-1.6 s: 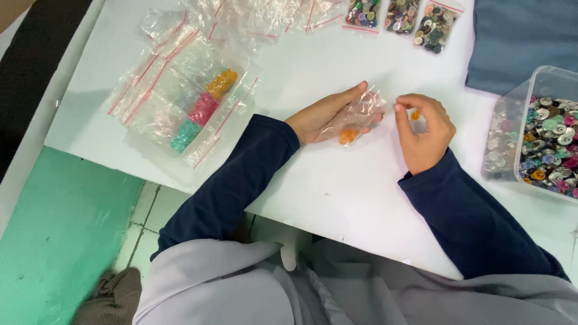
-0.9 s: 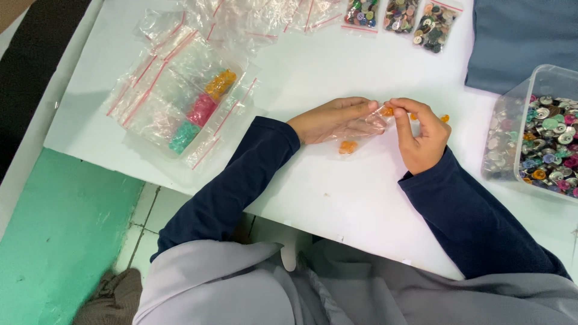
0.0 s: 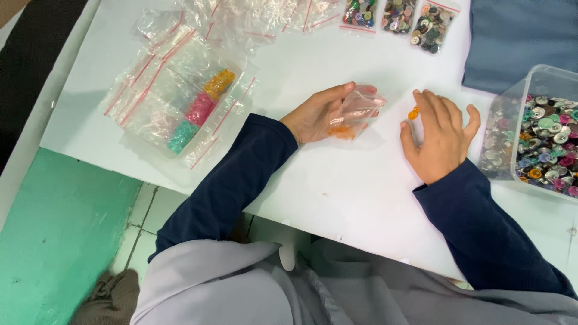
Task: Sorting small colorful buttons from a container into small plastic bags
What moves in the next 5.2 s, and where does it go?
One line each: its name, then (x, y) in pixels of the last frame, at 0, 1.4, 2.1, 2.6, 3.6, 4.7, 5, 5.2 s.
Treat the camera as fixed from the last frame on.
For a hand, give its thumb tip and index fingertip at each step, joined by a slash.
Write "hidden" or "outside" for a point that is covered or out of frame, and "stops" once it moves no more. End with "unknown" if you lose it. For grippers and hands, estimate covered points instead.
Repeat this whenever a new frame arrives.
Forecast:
small clear zip bag of orange buttons: (354, 114) (379, 132) (377, 133) (377, 142) (389, 116) (416, 99) stops
orange button: (442, 122) (442, 122) (421, 122) (407, 122) hidden hidden hidden hidden
left hand: (353, 84)/(376, 93) (392, 98)/(407, 115) (393, 100)/(405, 117) (399, 114)/(405, 124) (383, 85)/(401, 93) (392, 115)/(395, 114) (393, 113)/(397, 115) (391, 110)/(396, 113)
right hand: (405, 122)/(416, 94) (455, 110)/(456, 92) (416, 120)/(414, 112) (409, 126)/(415, 116) (388, 135)/(395, 125) (419, 112)/(416, 113) stops

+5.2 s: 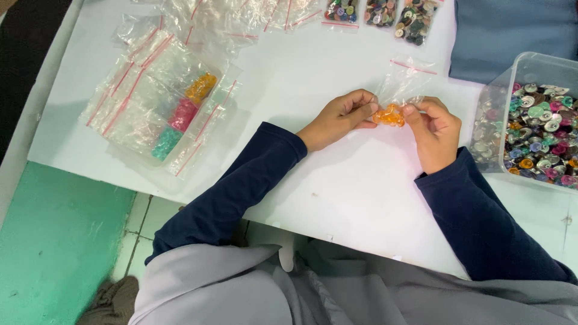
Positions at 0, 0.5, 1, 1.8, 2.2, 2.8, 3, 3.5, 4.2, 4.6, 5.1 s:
small clear zip bag of orange buttons: (401, 93) (410, 100) (408, 99) (405, 96) (403, 93) (397, 95) (397, 98) (394, 104) (395, 100) (399, 99) (401, 103)
left hand: (375, 106)/(381, 109) (380, 115)/(382, 117) (379, 121)/(382, 118) (382, 123)/(381, 112) (377, 119)/(379, 107) (382, 127)/(374, 122) (379, 127)/(373, 123) (388, 133)/(377, 125) (384, 128)/(383, 124) stops
right hand: (406, 106)/(404, 108) (385, 130)/(397, 107) (388, 124)/(395, 113) (387, 122)/(394, 114) (399, 114)/(398, 105) (394, 118)/(392, 110) (389, 120)/(387, 112) (396, 117)/(392, 113) (397, 115)/(395, 114) (400, 115)/(395, 113) (393, 117)/(391, 120)

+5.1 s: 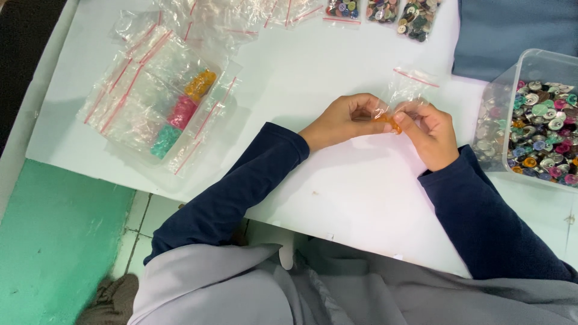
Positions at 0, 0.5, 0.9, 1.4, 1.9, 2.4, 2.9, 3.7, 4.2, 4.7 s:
small clear zip bag of orange buttons: (403, 100) (397, 93) (394, 97) (395, 95) (400, 95) (402, 99) (402, 106) (380, 128) (379, 131) (379, 133)
left hand: (388, 128)/(384, 118) (379, 108)/(378, 108) (379, 105)/(375, 110) (380, 106)/(378, 111) (383, 114)/(381, 116) (385, 113)/(387, 113) (385, 114)/(386, 114) (380, 108)/(384, 102) (375, 105)/(374, 109) (375, 103)/(378, 106)
right hand: (394, 114)/(392, 117) (403, 110)/(398, 106) (400, 109)/(398, 111) (404, 105)/(402, 109) (401, 111)/(398, 108) (386, 124)/(390, 115) (387, 119)/(390, 119) (405, 107)/(390, 123) (400, 104)/(388, 126) (407, 99)/(398, 131)

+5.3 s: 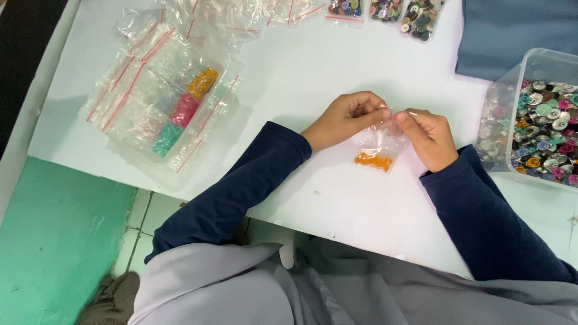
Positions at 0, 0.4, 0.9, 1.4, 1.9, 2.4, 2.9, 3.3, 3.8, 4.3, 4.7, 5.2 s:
small clear zip bag of orange buttons: (381, 142) (378, 147) (379, 136) (378, 133) (381, 131) (380, 129) (378, 111) (373, 106) (222, 49) (158, 100) (171, 102) (174, 94)
left hand: (388, 115)/(389, 112) (386, 118)/(389, 117) (383, 104)/(380, 111) (382, 101)/(380, 108) (378, 101)/(372, 111) (378, 92)/(373, 107) (359, 69)/(367, 89) (347, 127)/(347, 111) (159, 82)/(141, 84) (136, 115)/(119, 107) (177, 119)/(155, 113) (172, 113)/(162, 102)
right hand: (396, 112)/(400, 140) (388, 120)/(390, 138) (400, 112)/(385, 124) (406, 108)/(386, 123) (412, 105)/(388, 123) (412, 104)/(391, 123) (380, 130)/(380, 124) (372, 123)/(371, 118) (226, 67)/(228, 36) (167, 97)/(157, 86) (174, 103)/(165, 84) (176, 89)/(170, 86)

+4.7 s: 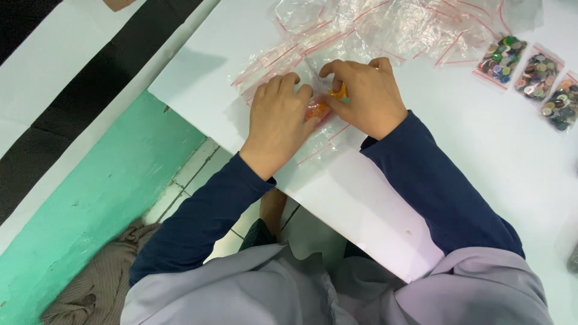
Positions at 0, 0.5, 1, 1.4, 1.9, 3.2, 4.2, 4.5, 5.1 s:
small clear zip bag of orange buttons: (307, 92) (320, 88) (310, 91) stops
left hand: (316, 112)/(303, 100) (321, 107)/(318, 94) (396, 190)/(401, 169) (433, 204)/(442, 184) outside outside outside outside outside
right hand: (322, 97)/(323, 77) (343, 89)/(338, 84) (414, 152)/(415, 143) (441, 199)/(446, 183) outside outside outside outside outside

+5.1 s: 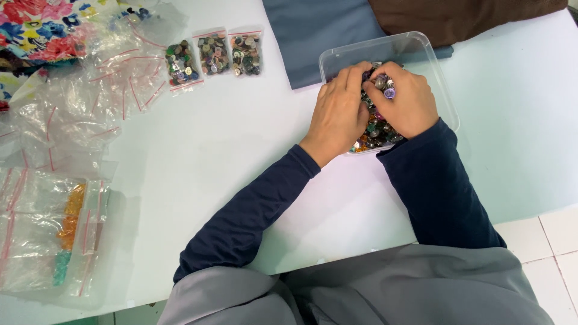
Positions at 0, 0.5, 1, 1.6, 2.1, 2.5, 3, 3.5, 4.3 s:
translucent purple button: (389, 93) (381, 101) (365, 85) (367, 98) (364, 83) (286, 100) (268, 130) stops
translucent purple button: hidden hidden hidden hidden (387, 72) (344, 129) (294, 131) (294, 128) (297, 128)
left hand: (360, 107)/(369, 68) (378, 106)/(377, 99) (362, 93)/(363, 85) (365, 103)/(360, 100) (363, 90)/(366, 76) (284, 104)/(283, 95) (263, 137)/(259, 131) (270, 138)/(263, 130) (271, 137)/(265, 132)
right hand: (370, 83)/(373, 79) (374, 106)/(378, 105) (383, 79)/(377, 56) (368, 116)/(376, 112) (387, 72)/(382, 73) (337, 132)/(332, 122) (291, 136)/(286, 132) (292, 134)/(285, 123) (289, 134)/(286, 122)

